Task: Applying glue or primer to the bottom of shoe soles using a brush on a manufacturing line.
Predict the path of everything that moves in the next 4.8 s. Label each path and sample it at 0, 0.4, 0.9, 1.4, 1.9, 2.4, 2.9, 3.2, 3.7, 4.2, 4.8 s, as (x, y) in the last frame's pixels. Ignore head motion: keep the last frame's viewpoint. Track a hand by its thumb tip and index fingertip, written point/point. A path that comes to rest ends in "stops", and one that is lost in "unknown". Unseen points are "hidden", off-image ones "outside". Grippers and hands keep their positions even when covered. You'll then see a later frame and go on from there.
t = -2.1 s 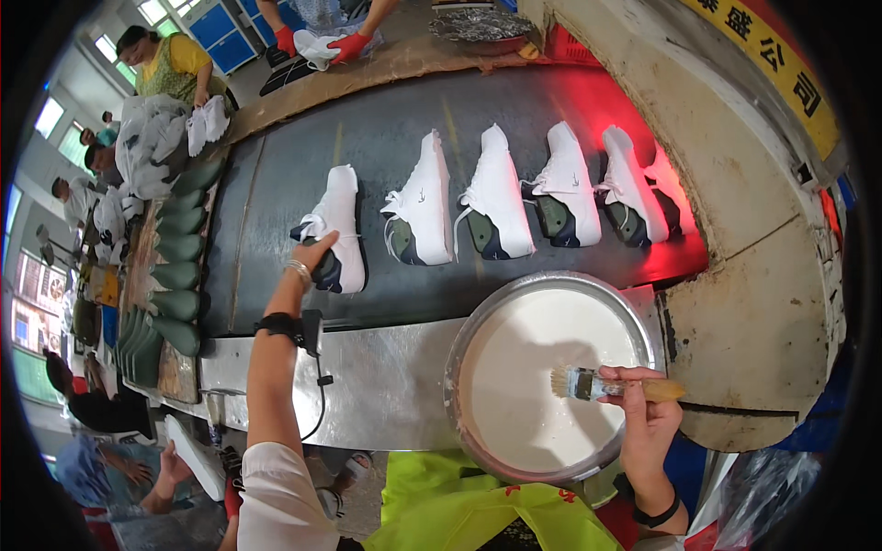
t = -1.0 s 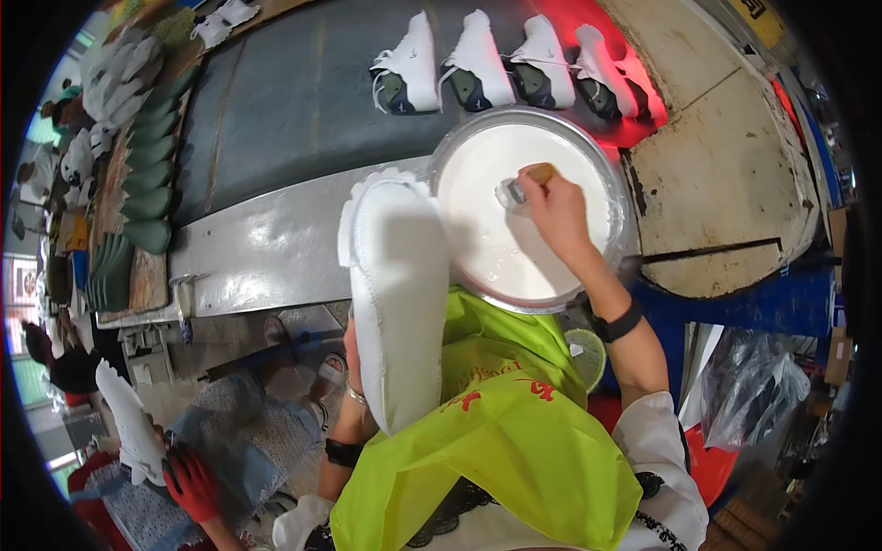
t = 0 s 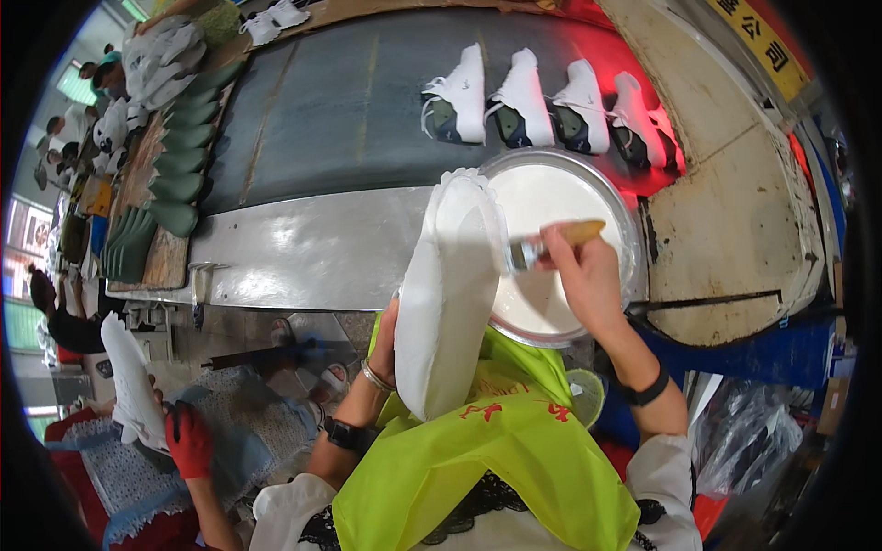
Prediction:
wooden-handled glue brush: (546, 245) (484, 267) (521, 191) (531, 215) (534, 200) (490, 163) (482, 165) (516, 237) (471, 281) (507, 195) (610, 210)
white sneaker on green last: (448, 293) (449, 288) (456, 286) (421, 280) (411, 277) (440, 281) (434, 283) (426, 277) (412, 274) (407, 243) (439, 88)
left hand: (398, 296)/(433, 291) (402, 285)/(440, 283) (401, 285)/(436, 284) (373, 289)/(408, 281) (369, 286)/(400, 276) (381, 284)/(421, 275) (365, 279)/(412, 267) (374, 275)/(407, 269) (356, 277)/(398, 266) (351, 255)/(391, 242) (431, 80)/(419, 104)
right hand: (550, 231)/(541, 233) (494, 274)/(480, 250) (523, 195)/(516, 187) (534, 213)/(526, 210) (530, 218)/(529, 194) (498, 175)/(487, 169) (494, 157)/(474, 155) (510, 245)/(510, 231) (475, 283)/(461, 274) (509, 180)/(500, 195) (629, 198)/(632, 183)

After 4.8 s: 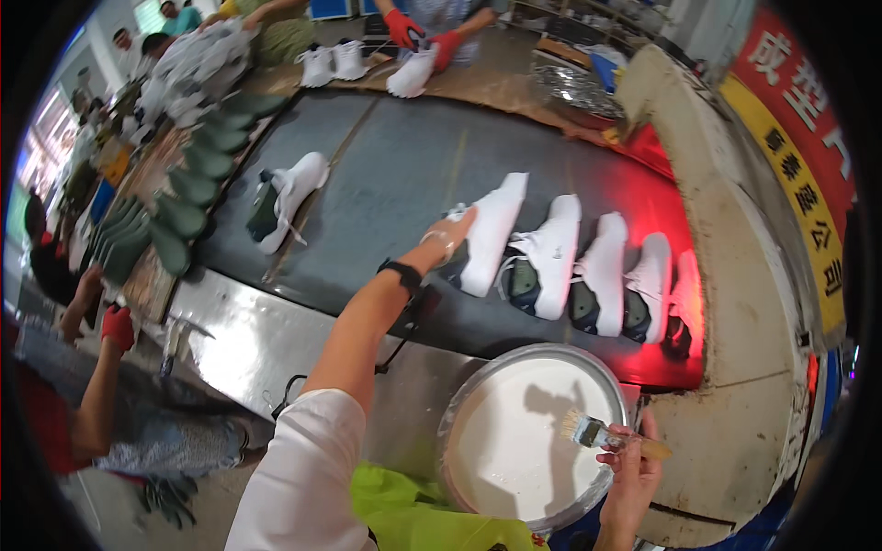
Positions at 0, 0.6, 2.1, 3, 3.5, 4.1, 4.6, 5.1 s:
wooden-handled glue brush: (615, 439) (645, 474) (585, 424) (556, 451) (550, 429) (628, 394) (585, 402) (540, 437)
white sneaker on green last: (489, 234) (552, 264) stops
white sneaker on green last: (287, 200) (300, 199) (419, 468) (428, 463) (436, 472) (443, 490) (442, 481) (407, 476)
left hand: (482, 210)/(460, 227) (303, 202)/(275, 200) (368, 445)/(402, 450) (383, 439)/(411, 447) (383, 439)/(413, 442) (386, 460)/(417, 454) (380, 455)/(411, 454) (350, 446)/(385, 447)
right hand: (637, 438)/(647, 413) (664, 476)/(667, 467) (592, 422)/(586, 415) (563, 454)/(558, 441) (566, 421)/(545, 414) (657, 395)/(630, 380) (607, 399)/(584, 395) (555, 448)/(549, 428)

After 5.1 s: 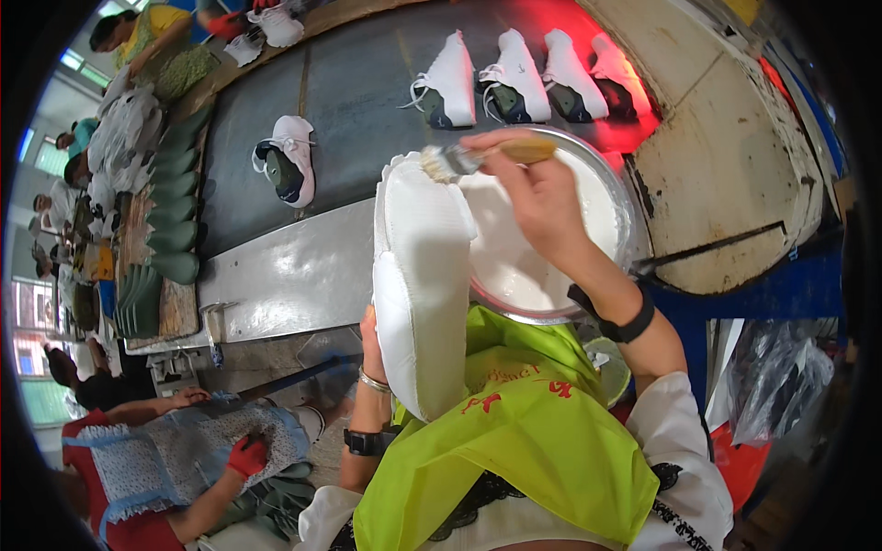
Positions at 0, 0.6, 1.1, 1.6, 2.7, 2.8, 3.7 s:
wooden-handled glue brush: (487, 157) (474, 149) (471, 186) (586, 182) (631, 244) (623, 245) (669, 282)
white sneaker on green last: (422, 287) (421, 288) (391, 292) (363, 100) (411, 90) stops
white sneaker on green last: (287, 161) (287, 161) (287, 161) (287, 161) (287, 161) (287, 161) (293, 318)
left hand: (374, 303)/(405, 290) (369, 306)/(396, 289) (349, 303)/(383, 282) (341, 120)/(364, 124) (389, 115)/(378, 114) (392, 123)/(380, 122) (328, 303)/(267, 278)
right hand: (504, 158)/(491, 148) (480, 144)/(465, 144) (473, 188)/(462, 183) (601, 174)/(586, 171) (650, 241)/(633, 228) (641, 242)/(624, 228) (700, 281)/(680, 266)

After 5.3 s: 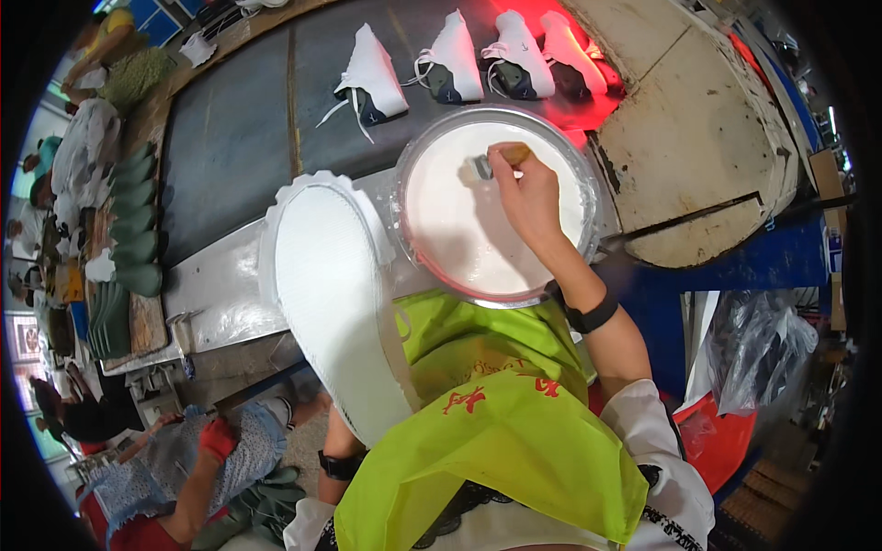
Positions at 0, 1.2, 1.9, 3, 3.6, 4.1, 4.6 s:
wooden-handled glue brush: (496, 161) (459, 149) (424, 205) (430, 117) (502, 181) (485, 182) (450, 242)
white sneaker on green last: (338, 303) (388, 273) (384, 275) (398, 283) (365, 269) (394, 262) (386, 268)
left hand: (337, 397)/(359, 384) (356, 286)/(395, 279) (357, 275)/(399, 271) (357, 284)/(395, 279) (334, 294)/(361, 280) (361, 277)/(388, 270) (359, 268)/(391, 269)
right hand: (497, 162)/(494, 162) (457, 138)/(451, 147) (427, 195)/(419, 199) (429, 108)/(426, 120) (498, 175)/(499, 172) (480, 176)/(476, 170) (450, 236)/(436, 215)

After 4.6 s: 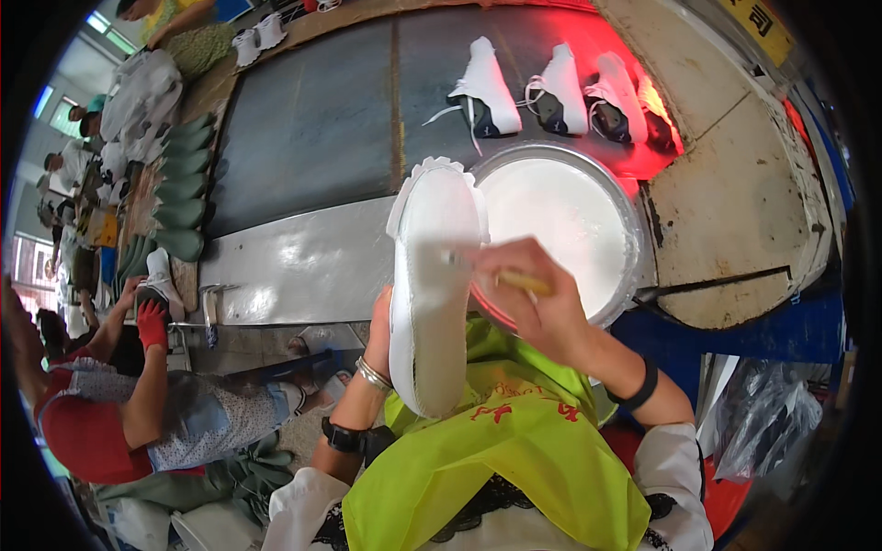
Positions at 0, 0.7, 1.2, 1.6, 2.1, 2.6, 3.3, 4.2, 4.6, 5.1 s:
wooden-handled glue brush: (496, 271) (498, 245) (621, 222) (605, 221) (513, 283) (535, 329) (560, 306) (588, 248) (562, 248) (460, 264)
white sneaker on green last: (434, 287) (409, 277) (415, 110) (421, 96) stops
left hand: (402, 280)/(431, 286) (369, 269)/(406, 266) (386, 97)/(379, 123) (396, 107)/(379, 113) (452, 342)/(471, 336) unknown
right hand: (497, 266)/(487, 245) (505, 234)/(495, 234) (637, 218)/(624, 214) (624, 216)/(614, 205) (521, 295)/(521, 258) (552, 339)/(553, 299) (586, 313)/(562, 301) (615, 252)/(610, 226) (577, 255)/(564, 239) (474, 301)/(455, 281)

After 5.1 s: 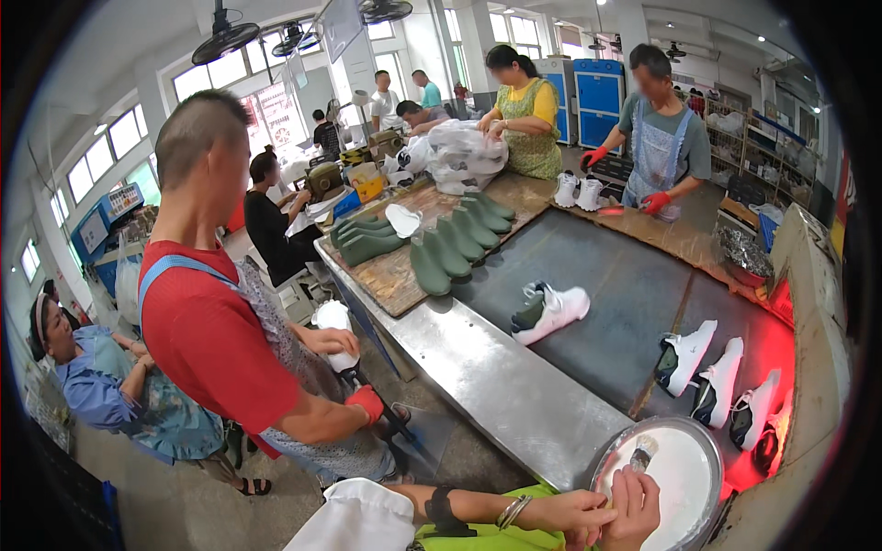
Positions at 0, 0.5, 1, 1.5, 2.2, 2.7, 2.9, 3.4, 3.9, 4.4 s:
wooden-handled glue brush: (634, 471) (650, 469) (617, 495) (694, 487) (705, 491) (676, 487) (669, 484) (693, 483) (699, 460) (657, 471)
white sneaker on green last: (550, 311) (550, 311) (550, 311) (550, 311) (565, 313) (537, 452) (556, 485) (588, 488) (603, 492) (612, 477)
left hand: (615, 514)/(604, 529) (619, 472)/(624, 477) (564, 525)/(564, 521) (542, 409)/(526, 402) (557, 302)/(533, 303) (476, 456)/(506, 470) (496, 472)/(521, 490) (531, 474)/(545, 492) (553, 481)/(566, 494) (562, 465)/(579, 480)
right hand: (618, 497)/(625, 478) (631, 497)/(630, 475) (606, 532)/(587, 518) (686, 505)/(687, 486) (701, 502)/(707, 485) (682, 484)/(683, 479) (668, 482)/(672, 478) (695, 482)/(696, 477) (707, 455)/(697, 457) (645, 477)/(656, 462)

